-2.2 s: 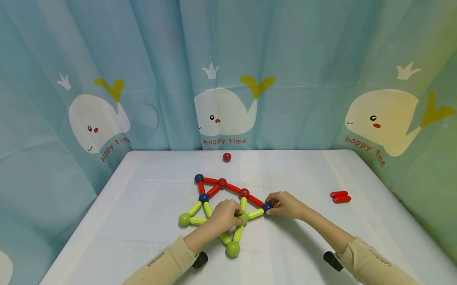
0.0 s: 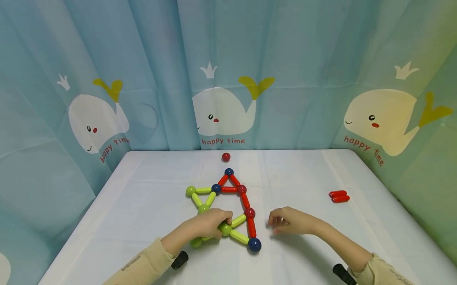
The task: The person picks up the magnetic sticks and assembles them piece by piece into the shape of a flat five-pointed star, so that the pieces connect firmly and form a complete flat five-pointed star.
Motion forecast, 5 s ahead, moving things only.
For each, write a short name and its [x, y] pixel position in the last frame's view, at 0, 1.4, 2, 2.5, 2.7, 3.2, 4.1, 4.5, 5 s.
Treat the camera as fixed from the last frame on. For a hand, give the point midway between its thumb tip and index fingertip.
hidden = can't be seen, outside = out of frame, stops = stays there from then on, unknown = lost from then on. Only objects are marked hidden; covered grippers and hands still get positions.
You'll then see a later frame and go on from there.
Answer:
red magnetic stick: [341, 199] [340, 200] [341, 200] [340, 201] [335, 202] [314, 199] [272, 203] [262, 205] [256, 208]
left hand: [234, 233] [249, 221] [257, 215] stops
right hand: [280, 231] [351, 201] [353, 202] [351, 204] [345, 204] [324, 203] [282, 203] [271, 204] [267, 207]

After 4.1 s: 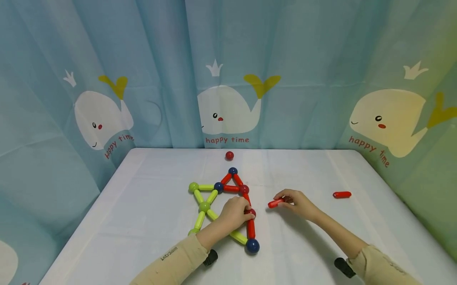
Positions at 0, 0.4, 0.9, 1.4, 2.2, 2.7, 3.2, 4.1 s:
red magnetic stick: [276, 203] [266, 204] [260, 207] stops
right hand: [286, 203] [275, 204] [271, 206] [282, 201] [324, 189] [340, 191] [348, 196] unknown

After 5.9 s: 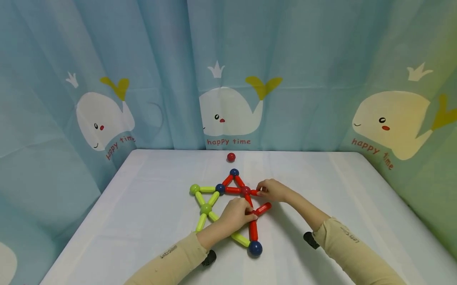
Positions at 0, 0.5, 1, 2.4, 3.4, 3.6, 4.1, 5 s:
red magnetic ball: [231, 157] [231, 157] [231, 157] [231, 157] [245, 159] [247, 160] [251, 158] [258, 164]
right hand: [266, 194] [266, 194] [266, 194] [239, 159] [250, 157] [253, 162] [258, 161] [266, 165]

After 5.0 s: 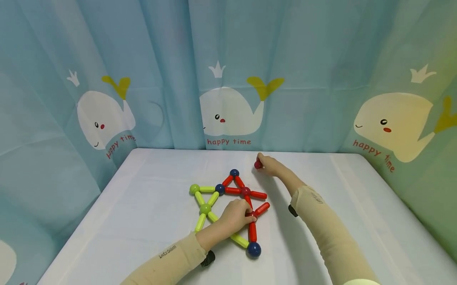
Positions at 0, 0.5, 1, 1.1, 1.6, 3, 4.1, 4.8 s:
red and green magnetic star assembly: [227, 210] [227, 211] [227, 211] [227, 211] [227, 211] [233, 209] [246, 204] [246, 204]
red magnetic stick: [261, 209] [261, 209] [261, 209] [261, 209] [261, 209] [267, 209] [276, 203] hidden
red magnetic stick: [258, 195] [258, 195] [258, 195] [258, 195] [258, 195] [263, 196] [270, 189] [271, 189]
red magnetic ball: [258, 165] [261, 169] [261, 172] [262, 173] [266, 183] [276, 201] hidden [285, 192]
left hand: [262, 219] [261, 220] [262, 220] [262, 220] [261, 220] [251, 205] [234, 205] [234, 204]
right hand: [266, 166] [269, 171] [269, 175] [269, 177] [275, 184] [283, 201] [280, 191] [272, 211]

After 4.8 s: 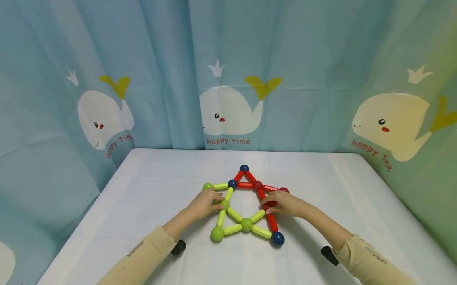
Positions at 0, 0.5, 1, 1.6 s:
right hand: [272, 210] [270, 209] [273, 190] unknown

